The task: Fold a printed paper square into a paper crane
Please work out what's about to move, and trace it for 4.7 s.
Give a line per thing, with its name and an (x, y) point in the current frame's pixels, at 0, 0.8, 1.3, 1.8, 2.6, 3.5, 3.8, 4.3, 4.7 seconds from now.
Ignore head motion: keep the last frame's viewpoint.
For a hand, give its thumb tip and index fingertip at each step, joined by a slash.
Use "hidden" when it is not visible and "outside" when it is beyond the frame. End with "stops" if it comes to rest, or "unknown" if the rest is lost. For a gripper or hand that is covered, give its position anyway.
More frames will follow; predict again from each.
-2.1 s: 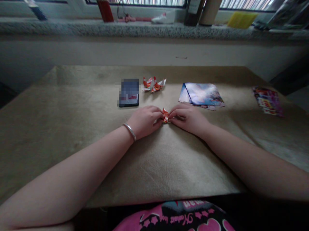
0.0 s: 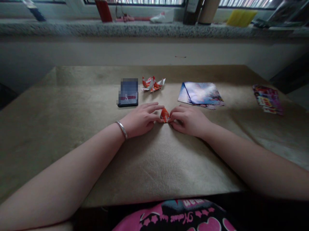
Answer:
left hand: (153, 121)/(163, 123) (161, 122)/(163, 121) (163, 123)/(162, 122) (161, 119)/(160, 119) (161, 119)/(162, 117) (155, 119)/(155, 118) (155, 119)/(155, 120) (159, 120)/(156, 123) (162, 122)/(157, 123)
right hand: (172, 124)/(170, 124) (168, 124)/(167, 121) (168, 123)/(168, 122) (168, 119)/(168, 119) (168, 121)/(166, 119) (170, 121)/(170, 120) (169, 121)/(170, 121) stops

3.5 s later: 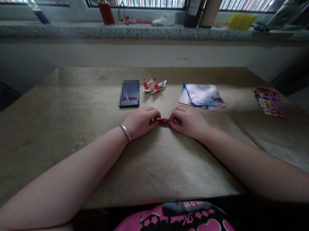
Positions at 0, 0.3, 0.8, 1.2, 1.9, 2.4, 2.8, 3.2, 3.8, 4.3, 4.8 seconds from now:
left hand: (157, 121)/(157, 120) (157, 121)/(157, 122) (161, 122)/(157, 125) (163, 124)/(159, 125) (158, 120)/(159, 121) (162, 117)/(161, 120) (164, 122)/(165, 123) (164, 123)/(164, 123) (165, 128)/(166, 126) (164, 127)/(166, 126) (165, 127)/(164, 124)
right hand: (171, 123)/(171, 122) (170, 123)/(171, 122) (168, 122)/(171, 124) (169, 124)/(170, 124) (173, 120)/(167, 114) (170, 122)/(169, 120) (170, 122)/(169, 121) (171, 122)/(171, 122) (172, 129)/(172, 128) (171, 130)/(169, 125) (170, 125)/(170, 123)

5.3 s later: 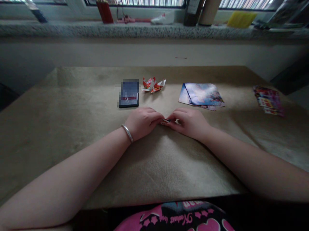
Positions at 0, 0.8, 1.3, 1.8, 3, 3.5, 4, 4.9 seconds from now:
red and white printed paper crane: (166, 121) (162, 113) (162, 114) (165, 115) (164, 111) (166, 114) (165, 118) (163, 115)
left hand: (160, 119)/(162, 121) (164, 118)/(165, 116) (164, 119)/(165, 118) (163, 117)/(163, 121) (164, 118)/(165, 118) (167, 123)/(169, 108) (168, 122)/(162, 119) (166, 121)/(166, 119)
right hand: (168, 124)/(169, 122) (168, 116)/(169, 118) (167, 120)/(167, 120) stops

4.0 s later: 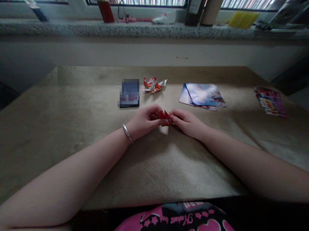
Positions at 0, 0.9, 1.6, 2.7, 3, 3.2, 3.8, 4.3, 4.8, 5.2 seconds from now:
red and white printed paper crane: (166, 118) (164, 115) (165, 115) (165, 125) (164, 127) (164, 128) (164, 128) (165, 127) (165, 126) (164, 123)
left hand: (169, 122)/(163, 119) (167, 121)/(167, 119) (165, 115)/(165, 115) (168, 124)/(165, 125) (168, 126)/(164, 129) (168, 126)/(164, 130) (170, 126)/(166, 130) (169, 128)/(166, 130) (170, 127)/(165, 130) (169, 124)/(165, 126)
right hand: (169, 119)/(168, 124) (168, 120)/(170, 120) (167, 123)/(171, 123) (168, 123)/(170, 119) (169, 125)/(170, 122) (169, 126)/(170, 124) (173, 128)/(170, 129) (174, 125)/(172, 125) (173, 125)/(170, 125) (172, 123)/(170, 123)

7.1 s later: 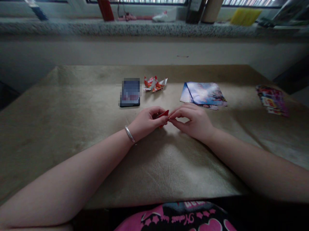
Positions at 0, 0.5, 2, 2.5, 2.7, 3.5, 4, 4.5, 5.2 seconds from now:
red and white printed paper crane: (164, 117) (163, 116) (167, 112) (167, 113) (168, 113) (167, 114) (167, 113) (167, 113) (167, 109)
left hand: (171, 119)/(168, 119) (170, 118)/(165, 119) (171, 119)/(168, 113) (165, 119)/(166, 118) (164, 120)/(165, 120) (163, 113)/(166, 111) (163, 112)/(165, 110) (165, 112)/(167, 112) (166, 109)/(165, 113)
right hand: (171, 120)/(171, 121) (170, 120)/(171, 121) (170, 118)/(173, 120) (168, 119)/(172, 119) (166, 121)/(172, 120) (171, 112)/(171, 114) (170, 113)/(171, 116) (168, 113)/(171, 114) (170, 112)/(172, 113)

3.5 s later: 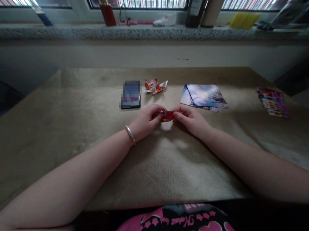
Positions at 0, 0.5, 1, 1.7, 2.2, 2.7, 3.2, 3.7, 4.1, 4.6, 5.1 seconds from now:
left hand: (163, 115)/(166, 113) (163, 114)/(165, 112) (165, 115)/(167, 115) (166, 112)/(166, 115) (165, 114)/(164, 115) (169, 118)/(166, 118) (170, 119)/(167, 123) (169, 119)/(165, 123) (166, 114)/(165, 117) stops
right hand: (171, 115)/(171, 116) (170, 116)/(171, 119) (168, 116)/(172, 117) (170, 115)/(172, 116) (171, 115)/(175, 116) (170, 116)/(173, 116) (169, 117)/(172, 122) (171, 118)/(172, 122) (172, 114)/(174, 118) (173, 115)/(174, 118) (176, 112)/(178, 114)

